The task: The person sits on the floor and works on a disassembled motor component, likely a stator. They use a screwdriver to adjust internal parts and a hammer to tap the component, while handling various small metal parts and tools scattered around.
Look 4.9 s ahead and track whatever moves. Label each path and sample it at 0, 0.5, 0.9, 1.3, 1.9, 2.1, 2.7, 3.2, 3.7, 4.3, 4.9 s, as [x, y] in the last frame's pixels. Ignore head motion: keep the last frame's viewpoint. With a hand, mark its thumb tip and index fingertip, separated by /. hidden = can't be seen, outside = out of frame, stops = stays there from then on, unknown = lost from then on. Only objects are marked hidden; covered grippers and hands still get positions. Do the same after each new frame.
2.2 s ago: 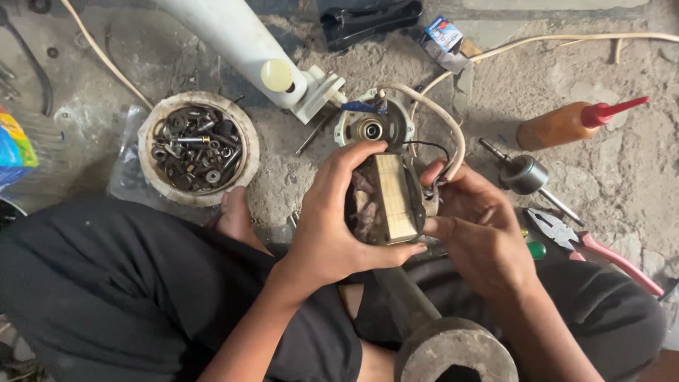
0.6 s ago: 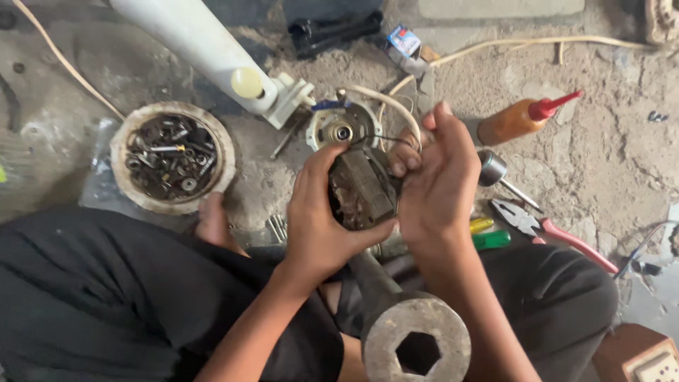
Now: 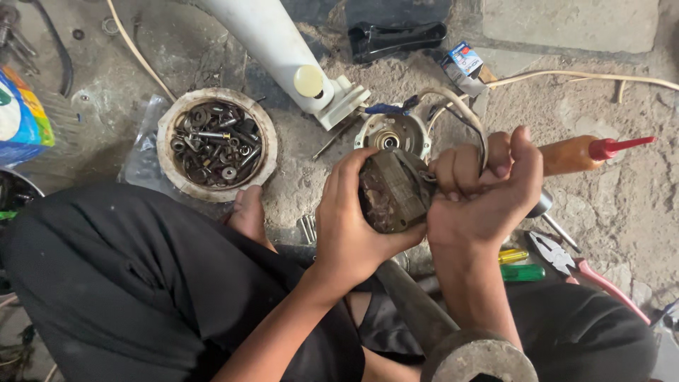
left hand: [422, 222]/[370, 149] [417, 219]/[368, 144] [421, 222]/[374, 148] [431, 245]/[394, 150] [437, 246]/[380, 140] [437, 234]/[383, 141] [432, 216]/[371, 143] [428, 211]/[373, 151] [434, 241]/[385, 146] [430, 252]/[391, 156] [420, 234]/[387, 147]
right hand: [527, 132]/[503, 174] [520, 149]/[492, 181] [500, 122]/[483, 135] [482, 168]/[427, 165] [490, 154]/[463, 138] [495, 147]/[483, 126] [497, 156]/[501, 159] [497, 150]/[492, 154] [495, 178]/[417, 149] [441, 189]/[418, 160] [435, 187]/[413, 161]

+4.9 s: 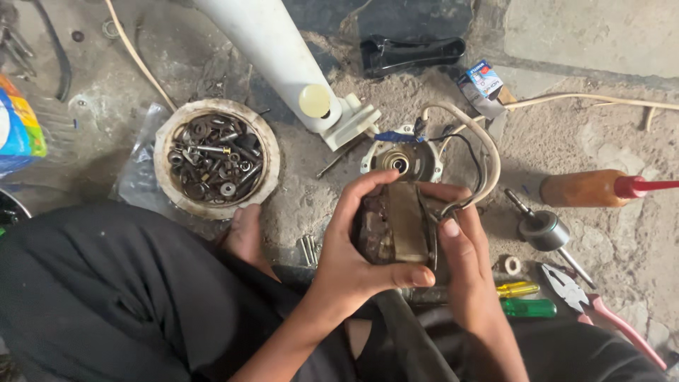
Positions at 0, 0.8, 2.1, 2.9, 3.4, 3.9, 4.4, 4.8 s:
motor stator with metal end cover: [401, 224] [389, 244] [382, 249] [359, 230] [391, 218] [421, 238] [455, 220] [493, 210]
left hand: [429, 282]/[397, 176] [389, 214]/[386, 198] [385, 213]/[375, 205] [336, 195]/[354, 179] [331, 179]/[395, 178] [386, 195]/[386, 189] [245, 140]/[337, 133] [170, 151]/[291, 107]
right hand: [447, 224]/[424, 190] [416, 232]/[419, 183] [405, 234]/[416, 186] [350, 255]/[382, 186] [371, 255]/[429, 191] [420, 272]/[463, 201] [526, 229]/[477, 192] [561, 219]/[511, 189]

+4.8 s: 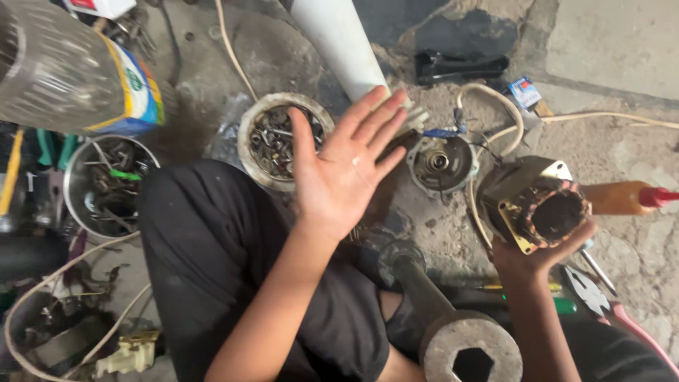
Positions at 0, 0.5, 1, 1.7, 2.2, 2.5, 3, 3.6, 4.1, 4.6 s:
motor stator with metal end cover: [534, 205] [512, 210] [505, 220] [494, 223] [476, 225] [470, 214] [456, 203] [465, 201] [467, 187] [468, 180]
left hand: [291, 114]/[381, 91] [362, 121]/[402, 109] [490, 205]/[482, 162] [488, 208]/[484, 179] [478, 203]/[464, 185] [468, 211]/[456, 181] [461, 211]/[447, 185] [466, 191]/[454, 171] [413, 174]/[418, 154] [470, 176]/[481, 172]
right hand: [599, 217]/[554, 187] [537, 227]/[539, 205] [556, 224]/[514, 196] [549, 225]/[510, 205] [522, 231]/[483, 201] [522, 232]/[501, 193] [499, 216]/[494, 197] [500, 210]/[503, 194] [520, 192]/[502, 183] [499, 195]/[484, 191]

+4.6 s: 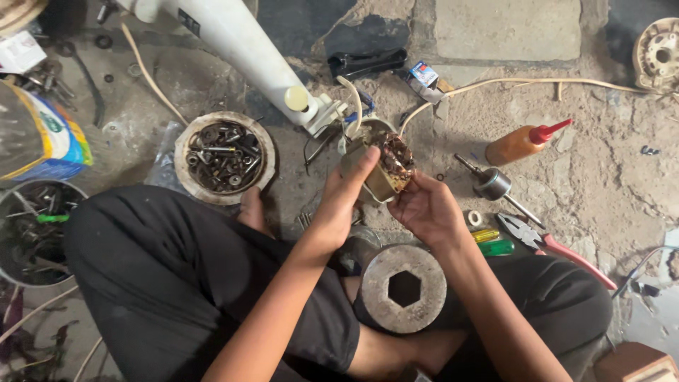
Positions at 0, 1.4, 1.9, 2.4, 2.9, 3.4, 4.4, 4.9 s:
motor stator with metal end cover: [382, 163] [378, 188] [386, 191] [386, 190] [381, 189] [385, 189] [365, 183] [354, 182]
rotor with steel shaft: [492, 184] [536, 186] [452, 202] [420, 197] [407, 194] [403, 192] [380, 182] [379, 194]
left hand: [370, 155]/[384, 152] [344, 173]/[390, 145] [362, 174]/[399, 156] [364, 171]/[399, 154] [362, 169]/[391, 149] [365, 170]/[390, 149] [337, 165]/[373, 143] [324, 175]/[364, 136]
right hand: [417, 173]/[404, 173] [523, 213]/[550, 162] [451, 236]/[469, 174] [456, 234]/[451, 180] [430, 224]/[447, 197] [455, 226]/[438, 173] [446, 208]/[435, 202] [438, 255]/[426, 208]

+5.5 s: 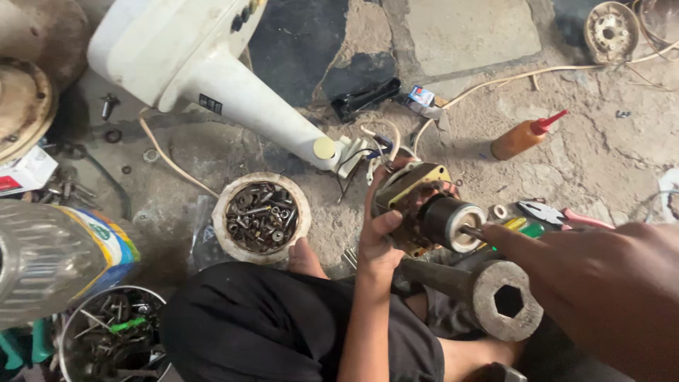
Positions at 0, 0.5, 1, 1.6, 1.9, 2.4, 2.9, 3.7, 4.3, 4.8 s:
motor stator with metal end cover: [416, 206] [425, 209] [425, 204] [458, 202] [466, 208] [449, 209] [446, 204] [450, 207] [450, 208] [404, 188]
rotor with steel shaft: [451, 223] [453, 223] [440, 199] [471, 198] [474, 204] [467, 203] [465, 201] [467, 205] [464, 206] [399, 178]
left hand: [397, 215]/[410, 160] [410, 219]/[418, 162] [378, 183]/[410, 167] [428, 183]/[450, 182] [449, 194]/[455, 185] [421, 194]/[442, 186] [425, 199]/[428, 184] [427, 204]/[427, 180] [423, 204]/[428, 182] [362, 188]/[382, 169]
right hand: [538, 285]/[492, 228] [524, 282]/[489, 226] [562, 145]/[501, 129] [459, 245]/[465, 163] [471, 251]/[471, 165] [533, 176]/[516, 171] [536, 193]/[531, 189] [523, 209]/[562, 194] [529, 191]/[549, 194] [565, 241]/[567, 218]

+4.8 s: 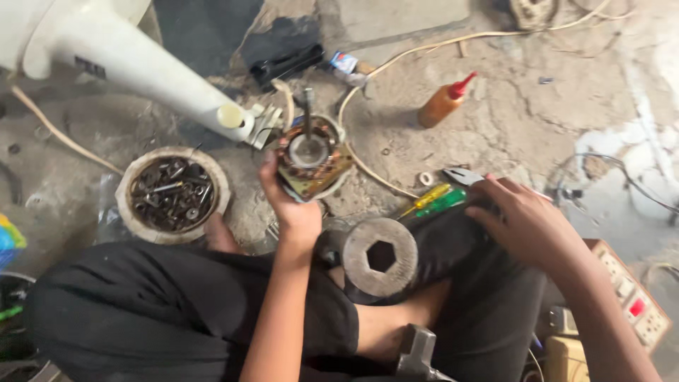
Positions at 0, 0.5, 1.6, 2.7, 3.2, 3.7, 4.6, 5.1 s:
motor stator with metal end cover: [314, 159] [310, 166] [316, 164] [325, 172] [316, 164] [267, 164] stops
rotor with steel shaft: [309, 150] [304, 155] [310, 150] [323, 164] [307, 151] [255, 164] [254, 155] [254, 156]
pliers with red handles: [488, 185] [494, 188] [442, 126] [419, 103] [514, 132] [475, 179] [345, 185] [349, 189]
left hand: [267, 159]/[291, 140] [260, 162]/[300, 138] [270, 156]/[296, 141] [274, 166]/[305, 146] [266, 156]/[308, 137] [227, 186]/[273, 132] [227, 173]/[257, 133] [224, 174]/[252, 134]
right hand: [477, 211]/[481, 188] [491, 200]/[503, 190] [452, 141]/[457, 113] [414, 139]/[426, 100] [510, 168]/[526, 140] [482, 205]/[487, 181] [357, 206]/[350, 194] [364, 210]/[362, 196]

